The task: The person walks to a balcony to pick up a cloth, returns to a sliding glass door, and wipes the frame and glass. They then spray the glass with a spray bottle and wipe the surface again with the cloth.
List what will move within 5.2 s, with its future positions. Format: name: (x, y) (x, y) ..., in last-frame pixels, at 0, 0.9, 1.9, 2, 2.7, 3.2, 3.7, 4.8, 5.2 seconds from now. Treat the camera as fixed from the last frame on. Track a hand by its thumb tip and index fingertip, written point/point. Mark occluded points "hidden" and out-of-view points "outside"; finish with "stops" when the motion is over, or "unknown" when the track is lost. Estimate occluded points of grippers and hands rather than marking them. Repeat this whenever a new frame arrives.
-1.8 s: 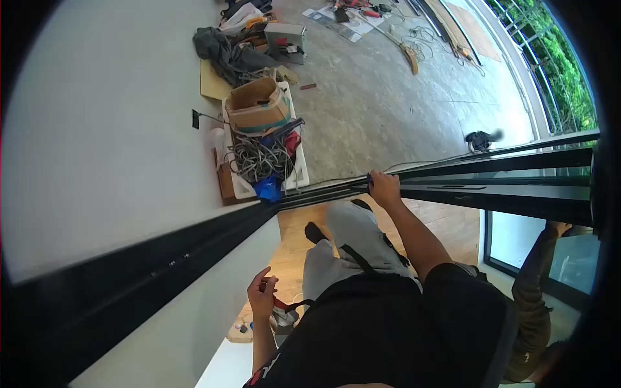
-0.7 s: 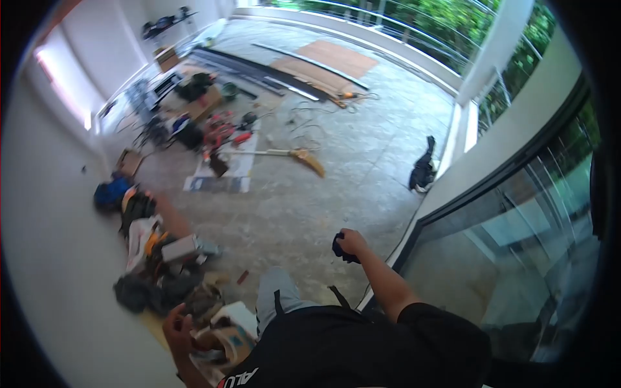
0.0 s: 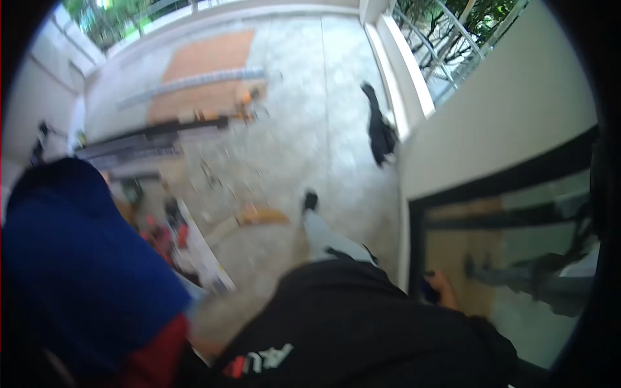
blue, red and grey cloth: (95, 272) outside outside outside outside outside outside stops
dark blue and red cloth: (429, 288) hidden outside outside outside outside outside outside outside
right hand: (427, 279)/(429, 276) outside outside outside outside outside outside outside outside

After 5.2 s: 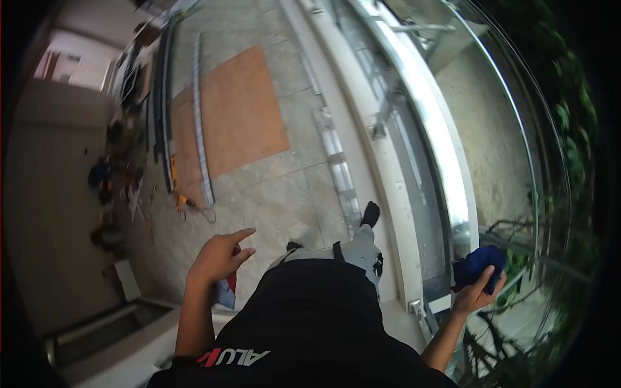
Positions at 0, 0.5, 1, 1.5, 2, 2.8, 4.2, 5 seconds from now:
blue, red and grey cloth: (226, 288) (202, 353) hidden hidden hidden (90, 312) (109, 356) (96, 350)
dark blue and red cloth: (479, 269) (220, 206) (160, 183) (120, 264) hidden hidden (114, 327) (137, 355)
left hand: (253, 255)/(252, 233) (190, 338)/(189, 337) (181, 313)/(189, 310) (146, 299)/(151, 298) (128, 301)/(131, 302) (88, 317)/(87, 315) (105, 355)/(107, 357) (94, 351)/(93, 351)
right hand: (493, 269)/(492, 264) (283, 220)/(282, 213) (156, 186)/(158, 183) (122, 268)/(122, 267) (116, 263)/(117, 262) (103, 279)/(104, 277) (117, 329)/(117, 329) (138, 356)/(139, 355)

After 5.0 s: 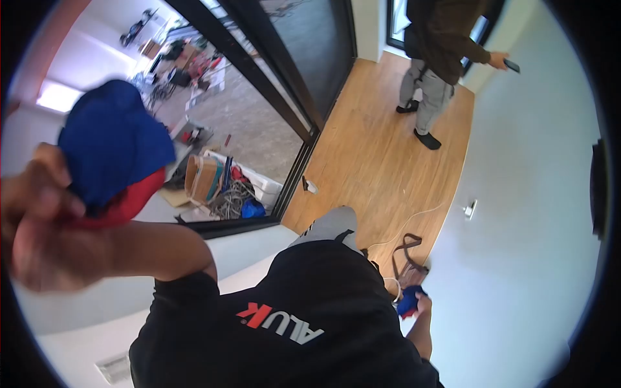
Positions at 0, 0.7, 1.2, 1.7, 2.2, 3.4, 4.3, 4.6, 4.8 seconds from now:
blue, red and grey cloth: (115, 150) (249, 179) (283, 130) (200, 88) (185, 33) (184, 36) (170, 46) (170, 56) (169, 54)
dark blue and red cloth: (409, 301) (352, 121) (289, 89) (246, 100) (225, 86) (220, 82) (192, 48) (182, 42) (186, 43)
right hand: (416, 293)/(415, 289) (345, 106)/(344, 111) (276, 83)/(279, 86) (246, 84)/(245, 86) (235, 68)/(233, 70) (232, 71)/(232, 71) (193, 50)/(196, 43) (187, 43)/(184, 32) (184, 45)/(187, 32)

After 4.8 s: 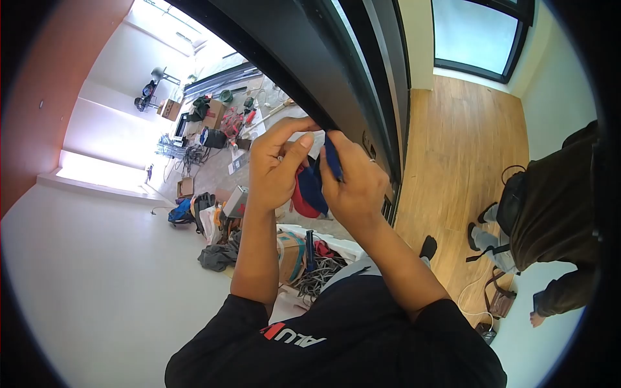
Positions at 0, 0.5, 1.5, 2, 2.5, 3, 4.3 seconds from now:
blue, red and grey cloth: (309, 189) (259, 128) (232, 72) (247, 88) (277, 153) (364, 227) (354, 214)
dark blue and red cloth: (333, 157) (300, 133) (242, 73) (320, 155) (425, 215) (473, 231) (398, 210)
black-framed sliding glass door: (325, 78) (325, 78) (325, 78) (325, 78) (348, 121) (377, 154) (384, 190)
left hand: (309, 137)/(318, 124) (190, 41)/(230, 20) outside outside (226, 66)/(231, 20) (355, 168)/(336, 165) (356, 188)/(349, 179)
right hand: (324, 159)/(333, 133) (303, 131)/(299, 101) (246, 79)/(241, 16) (327, 161)/(330, 123) (428, 205)/(434, 202) (477, 219)/(474, 219) (400, 203)/(400, 204)

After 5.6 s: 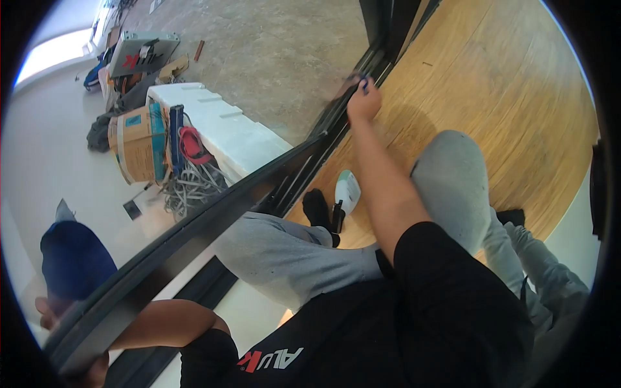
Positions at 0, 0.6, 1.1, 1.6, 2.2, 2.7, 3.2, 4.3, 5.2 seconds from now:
blue, red and grey cloth: (76, 260) (116, 280) (173, 310) (187, 309) (203, 306) (221, 283) (224, 288) stops
dark blue and red cloth: (364, 85) (381, 72) (403, 71) (288, 182) (298, 207) (277, 215) (266, 227) (252, 242) (251, 247)
black-framed sliding glass door: (252, 121) (221, 192) (205, 245) (187, 336) (197, 297) (238, 243) (237, 243) (223, 259) (214, 267)
right hand: (361, 82)/(364, 79) (383, 60)/(380, 59) (382, 55)/(382, 55) (277, 185)/(274, 167) (288, 201)/(292, 196) (269, 211)/(274, 213) (256, 222)/(260, 223) (239, 238)/(242, 238) (240, 237)/(241, 236)

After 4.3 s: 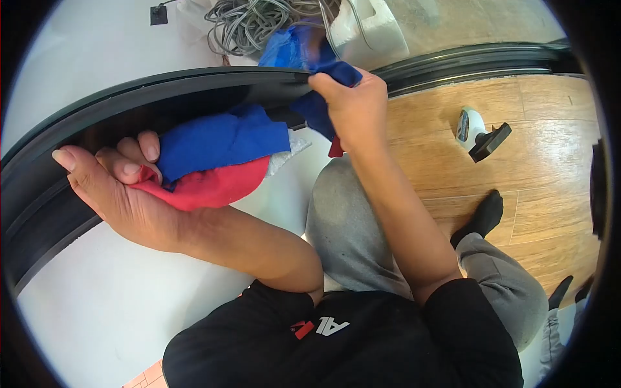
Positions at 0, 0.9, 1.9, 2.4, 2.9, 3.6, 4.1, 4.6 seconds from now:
blue, red and grey cloth: (218, 160) (216, 163) (222, 161) (229, 159) stops
dark blue and red cloth: (325, 100) (320, 108) (365, 111) (362, 100) (375, 100) (368, 100) (372, 100) (381, 103)
black-framed sliding glass door: (310, 41) (288, 24) (353, 47) (365, 46) (385, 54) (380, 50) (375, 53) (380, 52)
left hand: (59, 161)/(90, 145) (53, 152)/(85, 153) (69, 164)/(96, 143) (81, 154)/(105, 144) (75, 143)/(107, 167) (80, 152)/(113, 172) (85, 154)/(117, 177) (80, 151)/(116, 174)
right hand: (308, 78)/(310, 84) (314, 74)/(312, 78) (369, 88)/(367, 88) (372, 77)/(371, 79) (382, 79)/(383, 81) stops

